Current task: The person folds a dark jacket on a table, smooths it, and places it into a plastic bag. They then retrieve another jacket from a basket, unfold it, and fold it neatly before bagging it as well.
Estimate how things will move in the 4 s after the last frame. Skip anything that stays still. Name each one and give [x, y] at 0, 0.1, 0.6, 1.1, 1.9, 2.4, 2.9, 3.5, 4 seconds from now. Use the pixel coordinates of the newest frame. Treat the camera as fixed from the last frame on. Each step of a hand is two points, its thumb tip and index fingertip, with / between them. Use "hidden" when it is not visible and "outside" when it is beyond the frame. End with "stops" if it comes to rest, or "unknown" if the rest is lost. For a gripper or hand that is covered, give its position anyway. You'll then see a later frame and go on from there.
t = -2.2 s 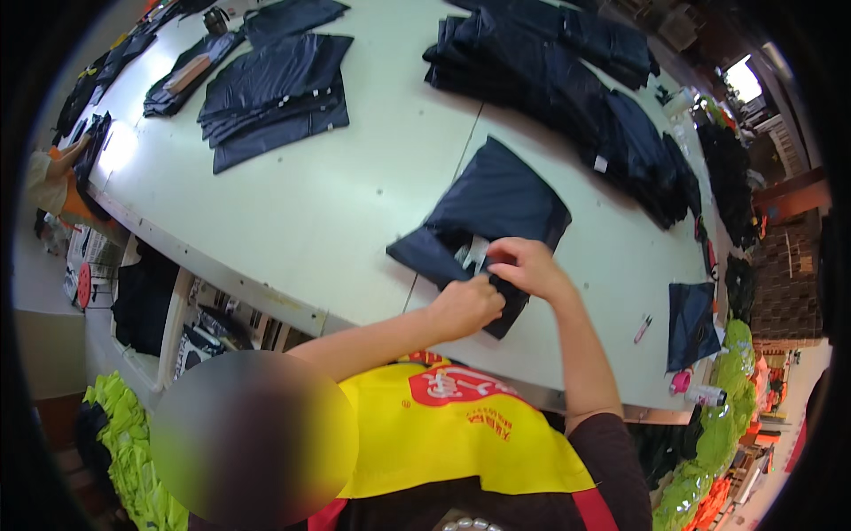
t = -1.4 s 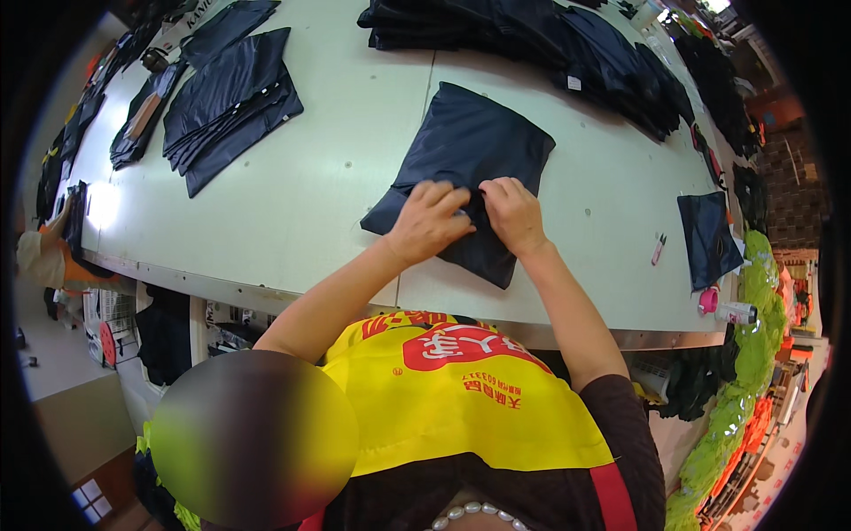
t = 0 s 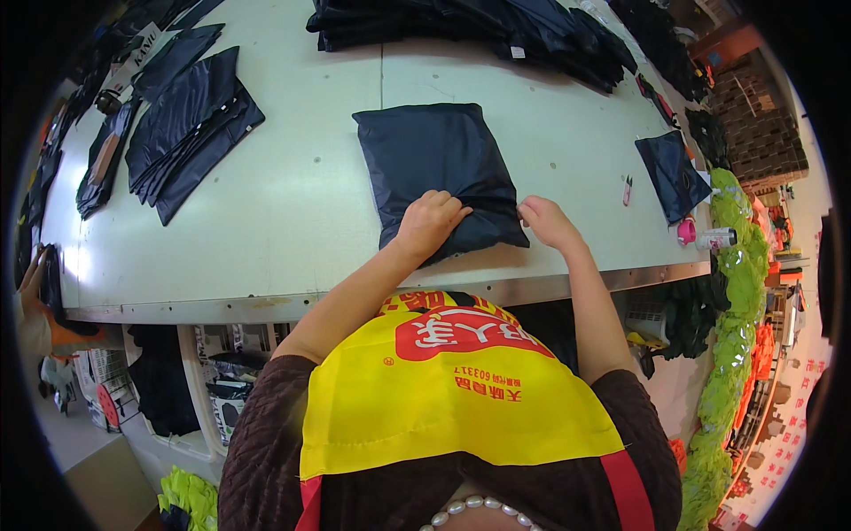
navy pouch package with printed HIMALAYA front: [439, 177] [433, 175] [446, 186] [443, 165] [437, 199] [420, 212] [359, 236] [227, 399] [268, 438]
left hand: [468, 212]/[455, 213] [467, 216]/[457, 213] [391, 202]/[398, 222] [440, 199]/[426, 174] [378, 219]/[345, 220] [290, 400]/[301, 412] [275, 388]/[292, 374] [231, 479]/[234, 473] [324, 434]/[325, 436]
right hand: [515, 204]/[518, 215] [485, 201]/[496, 209] [390, 264]/[390, 259] [511, 260]/[502, 227] [508, 239]/[516, 220] [481, 237]/[486, 226] [410, 270]/[403, 244] [206, 422]/[197, 399] [353, 385]/[352, 372]

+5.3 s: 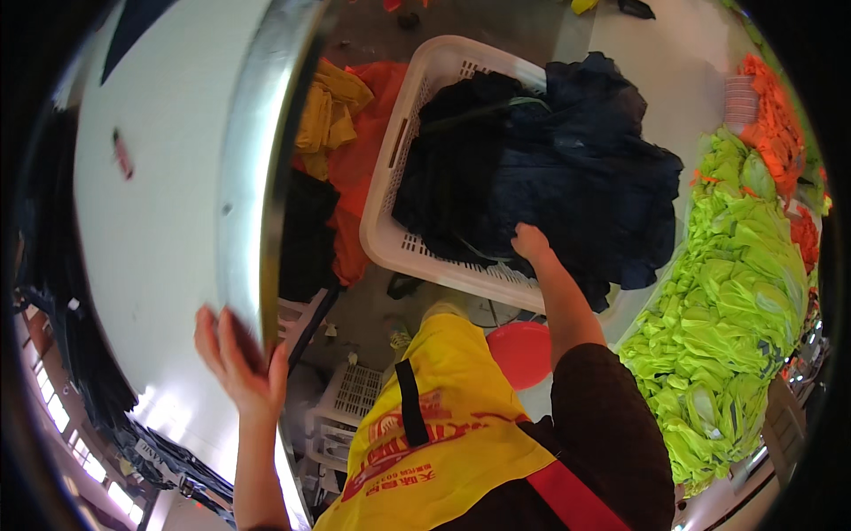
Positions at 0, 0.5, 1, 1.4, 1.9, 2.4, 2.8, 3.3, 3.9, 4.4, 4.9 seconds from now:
bunch of dark navy jackets: [585, 186] [580, 174] [552, 232] outside outside [266, 472] [281, 452] [245, 514] [155, 422] [208, 406] [205, 413]
left hand: [271, 344]/[223, 312] [274, 361]/[206, 327] [272, 344]/[239, 320] [315, 437]/[317, 415] [340, 496]/[334, 453] outside outside/[343, 510] outside [186, 481]/[183, 491] [223, 432]/[204, 434] [225, 431]/[203, 432]
right hand: [515, 238]/[518, 232] [525, 162]/[526, 161] [499, 357]/[510, 343] outside outside [370, 380]/[373, 349] [308, 364]/[304, 333] [155, 414]/[144, 384] [37, 329]/[31, 315] [220, 359]/[231, 311] [233, 401]/[236, 369]

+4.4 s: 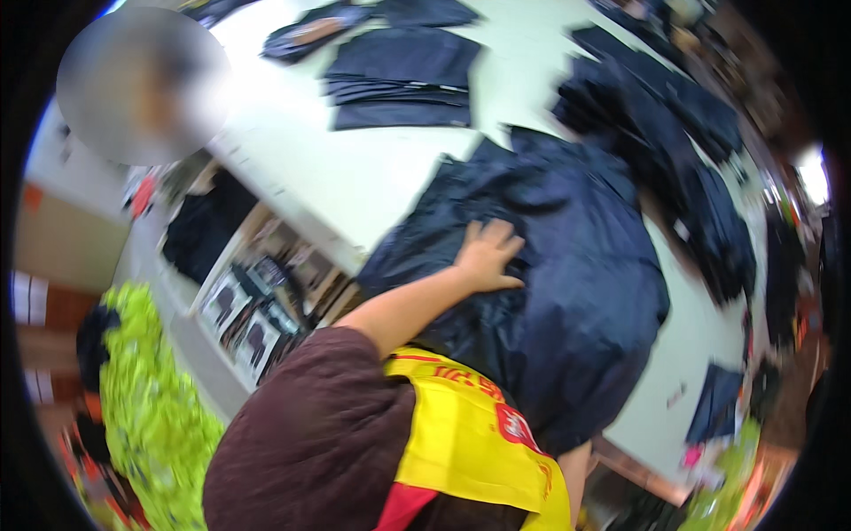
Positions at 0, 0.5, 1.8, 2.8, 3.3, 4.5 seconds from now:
bunch of dark navy jackets: [539, 279] [538, 273] [535, 301] [551, 297] [551, 275] [522, 249]
pink thread snips: [675, 394] [675, 394] [675, 394] [673, 400] [696, 232] [589, 155]
left hand: [516, 282]/[516, 238] [514, 284]/[517, 238] [409, 274]/[396, 266] [538, 170]/[540, 159] [550, 157]/[544, 162] [568, 163]/[564, 173]
right hand: [592, 387]/[594, 389] [563, 368]/[568, 369] [605, 337]/[619, 325] [664, 405]/[664, 415] [676, 249]/[670, 244] [576, 169]/[575, 176]

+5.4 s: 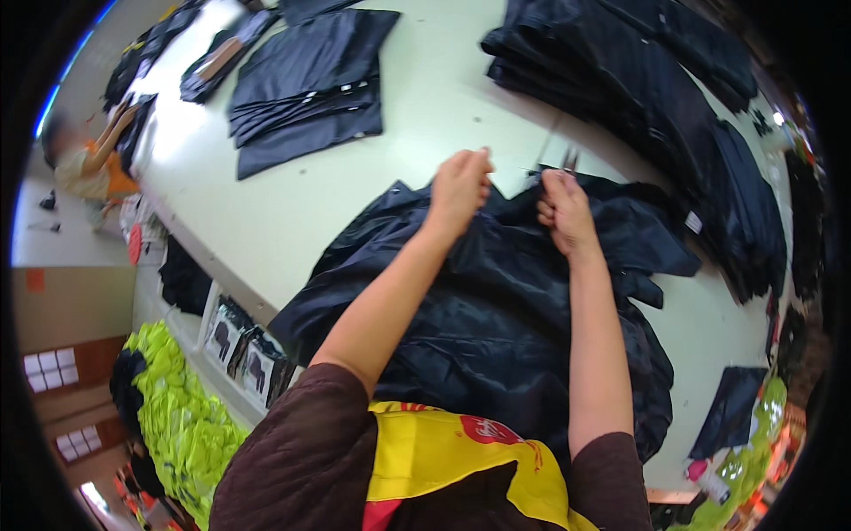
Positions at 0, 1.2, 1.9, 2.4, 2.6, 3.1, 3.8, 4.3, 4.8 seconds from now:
bunch of dark navy jackets: [499, 312] [506, 314] [505, 314] [534, 313] [543, 324] [509, 351] [532, 377] [519, 369] [503, 369]
pink thread snips: [568, 165] [544, 226] [557, 210] [704, 275] [715, 260] [631, 422] [689, 414] [671, 436] [671, 436]
left hand: [489, 154]/[493, 174] [511, 176]/[513, 176] [496, 178]/[498, 177] [567, 284]/[570, 262] [565, 320]/[579, 280] [467, 356]/[474, 338] [505, 273]/[511, 249] [474, 385]/[489, 372] [461, 485]/[448, 457]
right hand: [546, 172]/[547, 185] [550, 215]/[517, 232] [558, 203]/[538, 224] [682, 249]/[677, 264] [648, 245]/[656, 250] [608, 400]/[608, 395] [680, 407]/[684, 404] [606, 360]/[607, 341] [472, 375]/[475, 359]

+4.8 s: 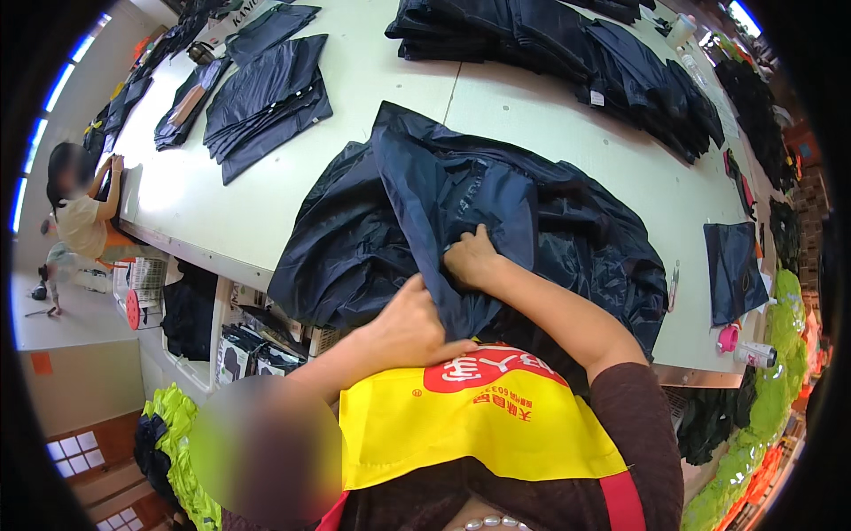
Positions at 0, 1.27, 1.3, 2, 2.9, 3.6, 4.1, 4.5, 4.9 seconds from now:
bunch of dark navy jackets: [472, 246] [499, 259] [497, 257] [498, 250] [501, 251] [507, 236] stops
left hand: [466, 350]/[443, 324] [405, 262]/[388, 254] [405, 259]/[388, 253] [434, 235]/[415, 215] [453, 169]/[440, 171] [456, 185]/[443, 185] [468, 191]/[464, 188] [500, 268]/[518, 238] [537, 257]/[552, 228]
right hand: [456, 280]/[454, 267] [603, 216]/[634, 202] [585, 224]/[621, 198] [541, 223]/[540, 227] [471, 321]/[473, 315] [473, 277]/[475, 269] [481, 289]/[486, 286] [573, 210]/[602, 201] [588, 215]/[604, 211]

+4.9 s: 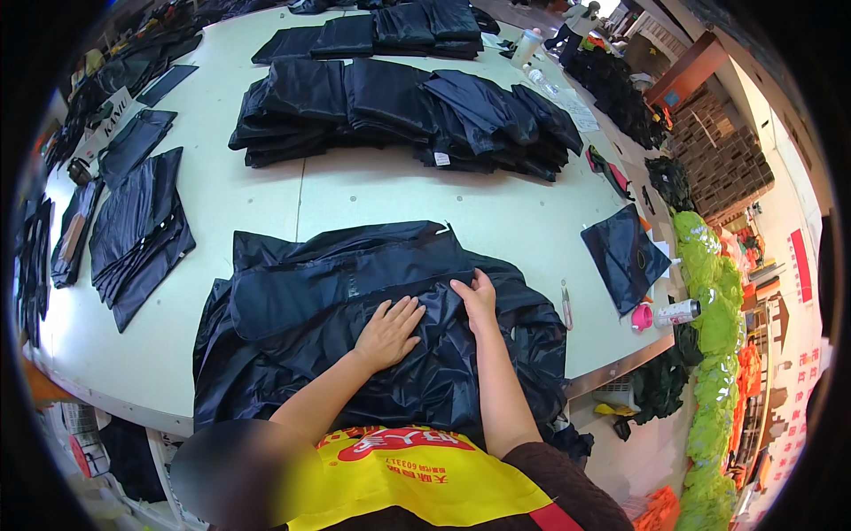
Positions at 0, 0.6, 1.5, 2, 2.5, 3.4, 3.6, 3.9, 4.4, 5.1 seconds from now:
bunch of dark navy jackets: [386, 329] [348, 337] [348, 342] [347, 347] [357, 346] [359, 345] [358, 342] [360, 342] [357, 336] [380, 327]
left hand: [416, 337]/[421, 307] [296, 328]/[271, 305] [323, 332]/[331, 312] [334, 345]/[330, 314] [321, 329]/[316, 323] [340, 326]/[335, 312] [341, 334]/[337, 321] [338, 318]/[331, 313] [339, 305]/[337, 298] [341, 283]/[340, 267]
right hand: [454, 278]/[470, 265] [390, 332]/[381, 288] [353, 326]/[355, 290] [379, 390]/[360, 333] [367, 321]/[368, 293] [364, 331]/[356, 323] [362, 327]/[357, 318] [362, 322]/[356, 312] [355, 308]/[354, 298] [353, 283]/[361, 280]

